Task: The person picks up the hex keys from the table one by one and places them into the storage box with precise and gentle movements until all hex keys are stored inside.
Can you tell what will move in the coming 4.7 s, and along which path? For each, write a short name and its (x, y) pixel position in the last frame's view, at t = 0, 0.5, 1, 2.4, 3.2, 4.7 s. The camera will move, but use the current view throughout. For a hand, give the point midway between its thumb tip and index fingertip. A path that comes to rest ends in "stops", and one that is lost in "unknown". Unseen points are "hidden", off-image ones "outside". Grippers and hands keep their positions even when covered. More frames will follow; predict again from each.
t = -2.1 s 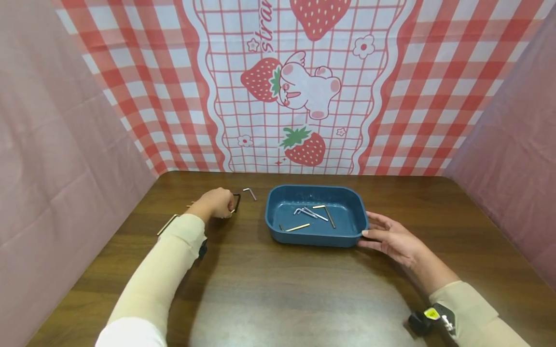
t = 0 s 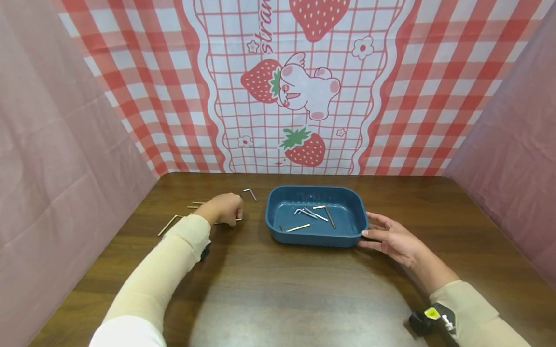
gold hex key: (238, 220) (234, 219) (240, 212) (294, 204) (305, 210) (298, 218)
left hand: (239, 219) (236, 217) (241, 211) (294, 202) (310, 202) (303, 204)

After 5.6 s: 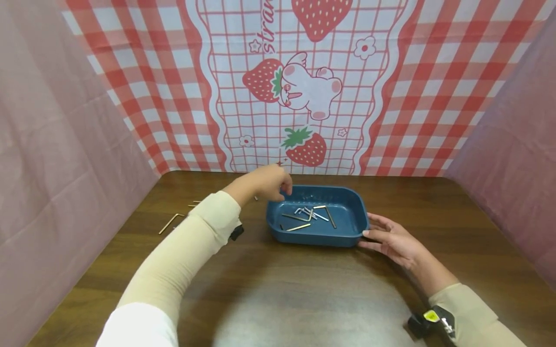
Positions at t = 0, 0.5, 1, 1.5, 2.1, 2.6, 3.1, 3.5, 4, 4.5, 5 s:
small silver hex key: (216, 222) (216, 222) (216, 222) (216, 222) (217, 221) (220, 224) (222, 223) (224, 213) (234, 203) (251, 192) (271, 191)
left hand: (290, 197) (272, 202) (247, 204) (232, 211) (219, 221) (221, 220) (223, 222) (226, 211) (236, 201) (252, 189) (272, 186)

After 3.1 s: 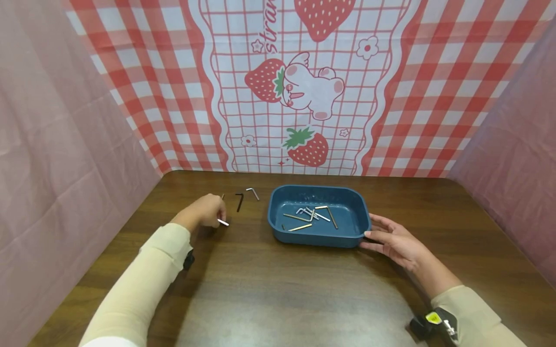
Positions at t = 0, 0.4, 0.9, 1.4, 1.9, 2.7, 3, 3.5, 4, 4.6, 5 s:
small silver hex key: (223, 223) (225, 213) (236, 202) (253, 192) (272, 191) (297, 199) (303, 200) hidden hidden (289, 205) (291, 206)
left hand: (224, 222) (228, 211) (238, 200) (254, 189) (274, 186) (300, 192) (304, 193) (306, 197) (305, 197) (302, 204) (306, 205)

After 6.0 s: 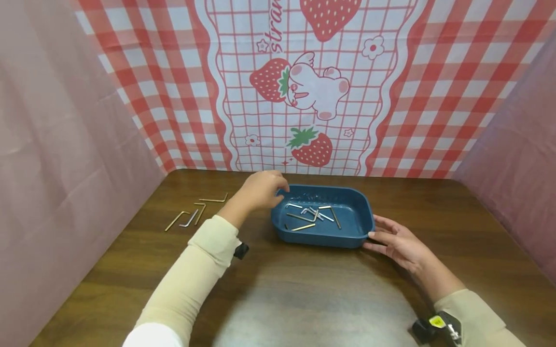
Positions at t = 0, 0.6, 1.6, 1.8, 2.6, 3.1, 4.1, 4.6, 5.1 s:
black hex key: hidden hidden (244, 197) hidden hidden hidden (247, 194) (261, 189) (280, 192)
left hand: (290, 194) (259, 193) (248, 203) (251, 199) (248, 197) (246, 201) (255, 191) (273, 186) (292, 192)

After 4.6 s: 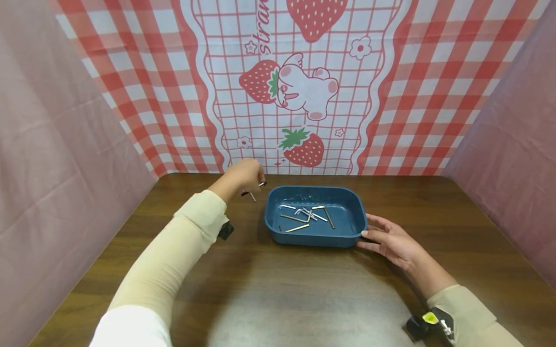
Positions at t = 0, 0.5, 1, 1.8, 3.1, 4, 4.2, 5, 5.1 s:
black hex key: (253, 190) (272, 193) (298, 198) (311, 213) (317, 222) stops
left hand: (265, 187) (284, 192) (306, 199) (310, 206) (314, 204) (296, 185) (286, 184) (257, 187) (256, 189)

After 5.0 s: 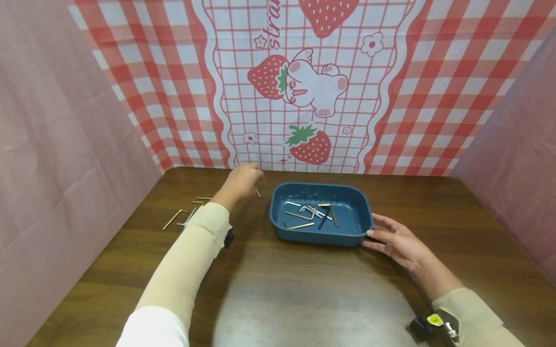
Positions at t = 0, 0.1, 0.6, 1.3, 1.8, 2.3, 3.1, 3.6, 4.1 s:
small silver hex key: (258, 193) (258, 193) (258, 193) (259, 192) (261, 192) (264, 194) (259, 195) (256, 190) (266, 182)
left hand: (263, 184) (261, 186) (257, 189) (258, 194) (262, 192) (261, 195) (256, 195) (253, 190) (261, 181)

